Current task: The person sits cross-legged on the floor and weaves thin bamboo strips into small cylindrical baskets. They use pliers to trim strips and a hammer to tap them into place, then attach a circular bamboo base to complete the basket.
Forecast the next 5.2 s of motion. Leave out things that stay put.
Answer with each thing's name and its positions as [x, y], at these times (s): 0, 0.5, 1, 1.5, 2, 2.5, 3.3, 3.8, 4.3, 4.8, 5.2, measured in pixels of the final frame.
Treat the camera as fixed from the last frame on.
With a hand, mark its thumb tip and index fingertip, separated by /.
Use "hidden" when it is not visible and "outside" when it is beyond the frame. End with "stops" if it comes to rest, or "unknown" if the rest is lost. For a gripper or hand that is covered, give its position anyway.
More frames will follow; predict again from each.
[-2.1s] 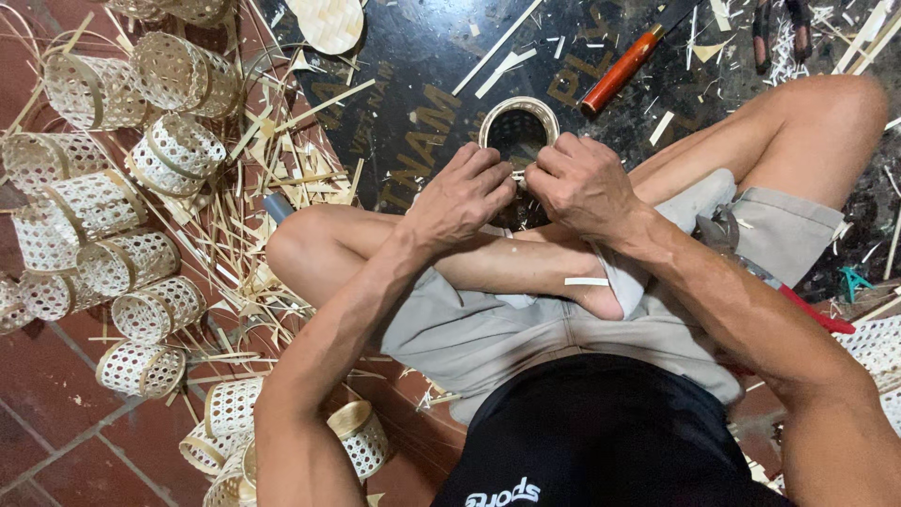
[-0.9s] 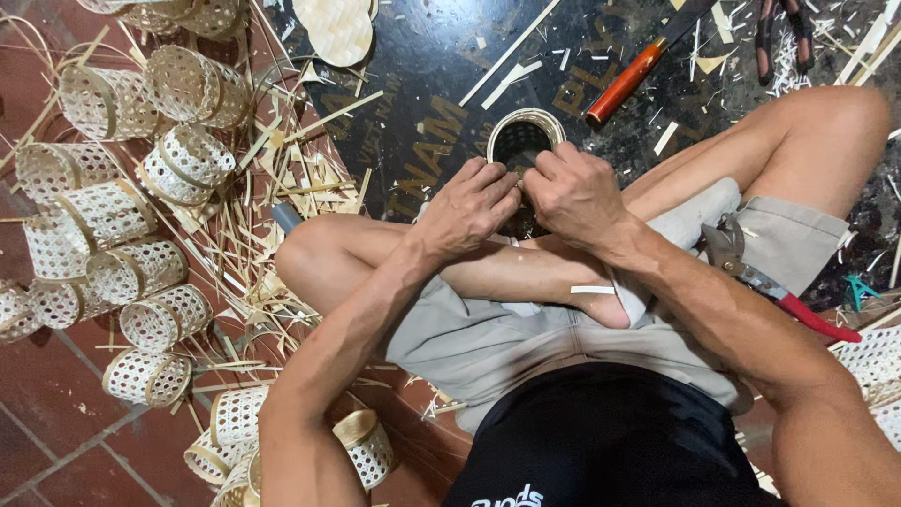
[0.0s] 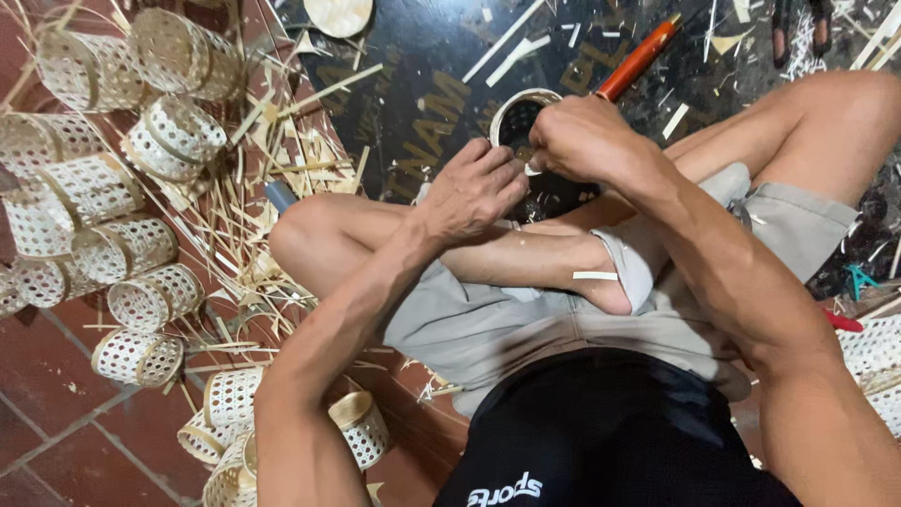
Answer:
woven bamboo basket cylinder: [525, 128] [529, 139] [526, 153] [513, 226] [495, 229] [483, 201] [482, 206] [484, 210] [459, 252] [466, 254] [488, 246]
left hand: [510, 199]/[518, 179] [514, 202]/[526, 182] [526, 197]/[516, 199] [496, 313]/[517, 285] [489, 294]/[500, 265] [480, 258]/[487, 237] [479, 242]/[480, 231] [479, 259]/[491, 241] [424, 269]/[417, 245] [439, 278]/[418, 251] [473, 285]/[456, 252]
right hand: [540, 161]/[550, 154] [572, 179]/[561, 171] [550, 198]/[568, 187] [584, 282]/[563, 266] [563, 263]/[534, 249] [530, 219]/[521, 210] [492, 192]/[492, 168] [492, 186]/[490, 153] [472, 235]/[467, 219] [486, 233]/[479, 214] [523, 304]/[515, 292]

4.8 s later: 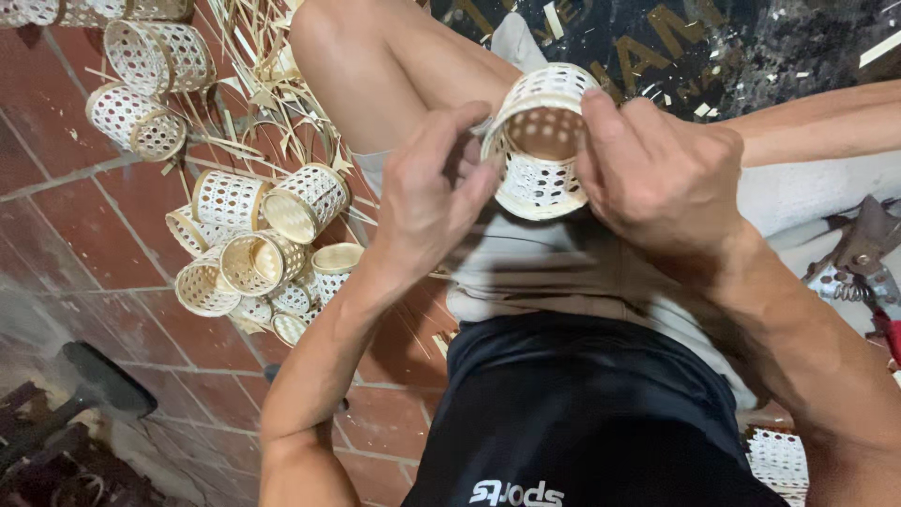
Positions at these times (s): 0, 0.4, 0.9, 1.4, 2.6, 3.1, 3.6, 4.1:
woven bamboo basket cylinder: [545, 141] [579, 141] [581, 138] [579, 140] [578, 164] [588, 178] [608, 197] [602, 166]
left hand: [495, 160]/[483, 115] [535, 185]/[536, 132] [535, 176]/[532, 124] [527, 182]/[531, 136] [509, 251]/[541, 237] [526, 258]/[541, 251] [552, 295]/[563, 272] [553, 293]/[567, 266]
right hand: [585, 122]/[591, 88] [586, 233]/[584, 214] [587, 228]/[575, 211] [571, 233]/[570, 213] [620, 238]/[609, 213] [623, 258]/[624, 225] [666, 285]/[659, 257] [642, 271]/[634, 251]

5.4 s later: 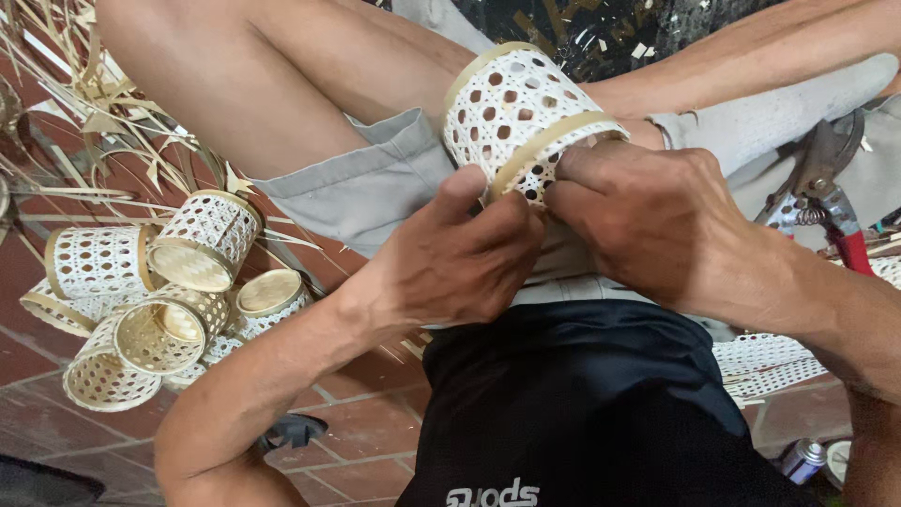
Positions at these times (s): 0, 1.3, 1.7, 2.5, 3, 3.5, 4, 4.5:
woven bamboo basket cylinder: [529, 124] [567, 16] [557, 49] [536, 152] [533, 140] [534, 45] [539, 97] [530, 139]
left hand: [514, 263]/[522, 237] [555, 107]/[551, 100] [543, 133]/[543, 128] [560, 279]/[553, 251] [548, 267]/[551, 240] [520, 134]/[535, 117] [505, 213]/[551, 186] [503, 266]/[512, 244]
right hand: [584, 212]/[577, 208] outside outside [612, 181]/[614, 201] [655, 164]/[633, 139] [564, 15]/outside [615, 46]/outside [599, 187]/[574, 173]

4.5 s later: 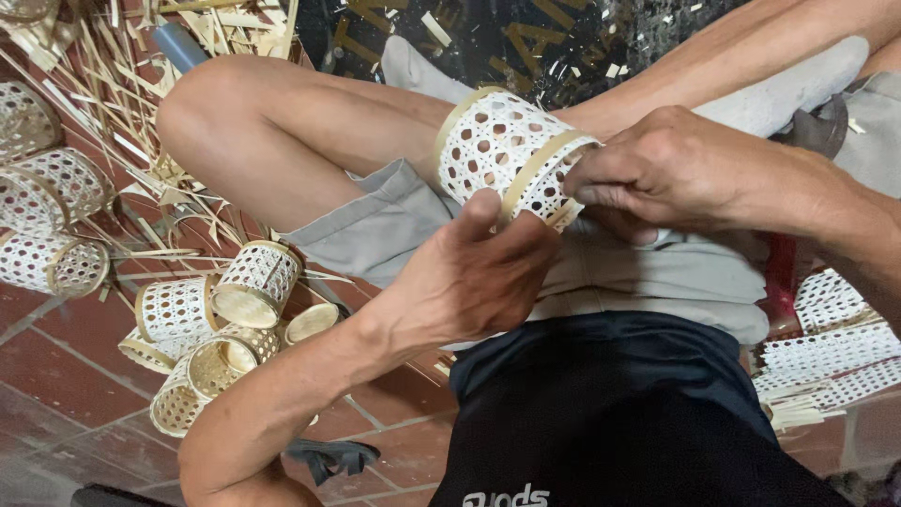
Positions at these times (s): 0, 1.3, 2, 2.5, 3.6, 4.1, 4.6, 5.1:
woven bamboo basket cylinder: [515, 161] [497, 122] [639, 124] [669, 129] [628, 128] [605, 125] stops
left hand: [504, 281]/[510, 259] [468, 269]/[481, 247] [528, 311]/[548, 286] [560, 308]/[579, 289] [555, 268]/[572, 261] [553, 286]/[570, 265] [541, 308]/[568, 275] [571, 293]/[581, 241]
right hand: [590, 196]/[565, 186] [593, 218]/[561, 210] [718, 244]/[667, 231] [737, 214]/[714, 239] [719, 261]/[712, 236] [728, 217]/[708, 190] [741, 232]/[718, 222] [718, 258]/[681, 231]

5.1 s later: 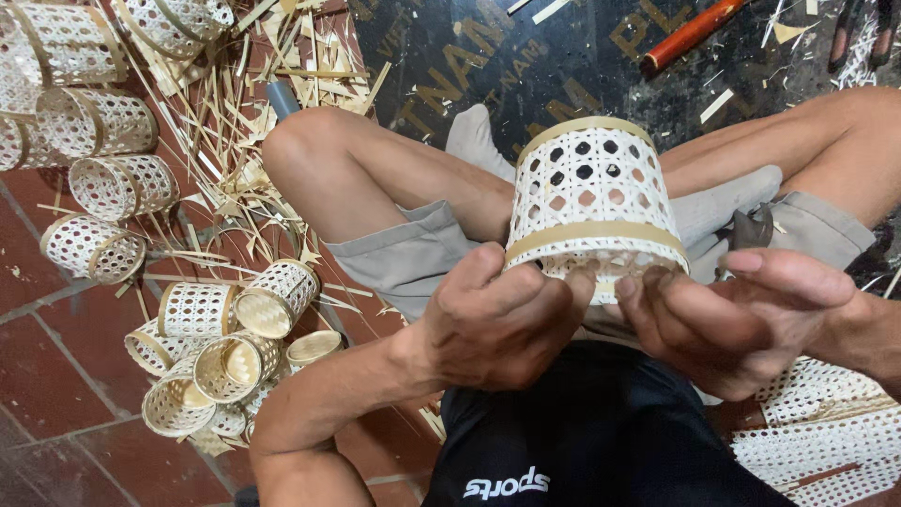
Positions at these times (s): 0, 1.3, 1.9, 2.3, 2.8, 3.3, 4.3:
woven bamboo basket cylinder: [594, 207] [582, 259] [589, 158] [571, 159] [531, 135] [543, 123] [560, 134]
left hand: [563, 316]/[573, 276] [556, 348]/[578, 323] [515, 207]/[509, 162] [508, 146]/[525, 120] [487, 134]/[499, 106] [513, 130]/[525, 122] [519, 129]/[524, 140]
right hand: [669, 314]/[643, 289] [596, 342]/[610, 308] [638, 258]/[653, 243] [619, 177]/[638, 142] [566, 126]/[577, 97] [521, 120]/[522, 121] [627, 81]/[631, 86]

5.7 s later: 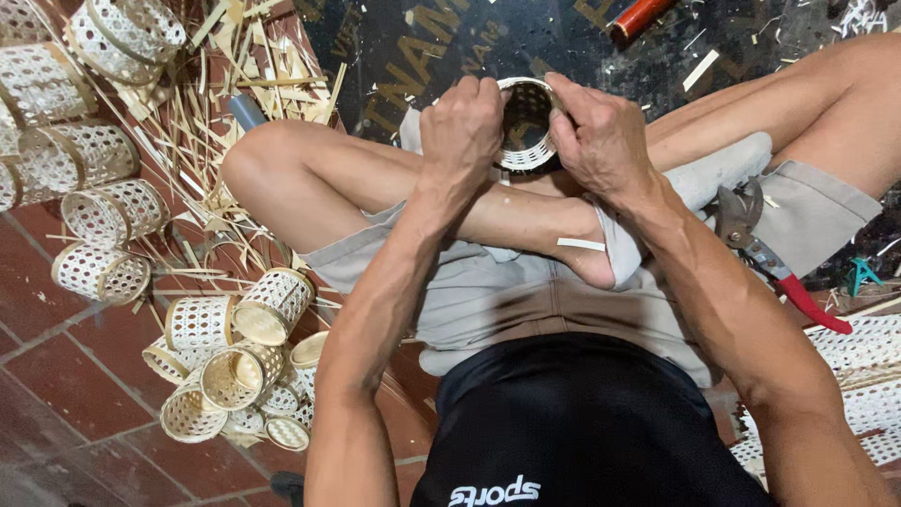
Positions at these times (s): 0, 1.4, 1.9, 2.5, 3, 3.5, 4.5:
woven bamboo basket cylinder: [524, 125] [528, 88] [537, 86] [533, 74] [540, 95] [534, 107] [535, 75]
left hand: [505, 95]/[486, 105] [495, 59]/[495, 34] [500, 71]/[491, 42] [503, 83]/[492, 77] outside [510, 89]/[498, 85] [506, 94]/[490, 85]
right hand: [555, 112]/[548, 76] [576, 64]/[560, 48] [573, 49]/[575, 21] [557, 51]/[568, 39] [613, 32]/[612, 25] [557, 93]/[569, 79] [565, 77]/[583, 76]

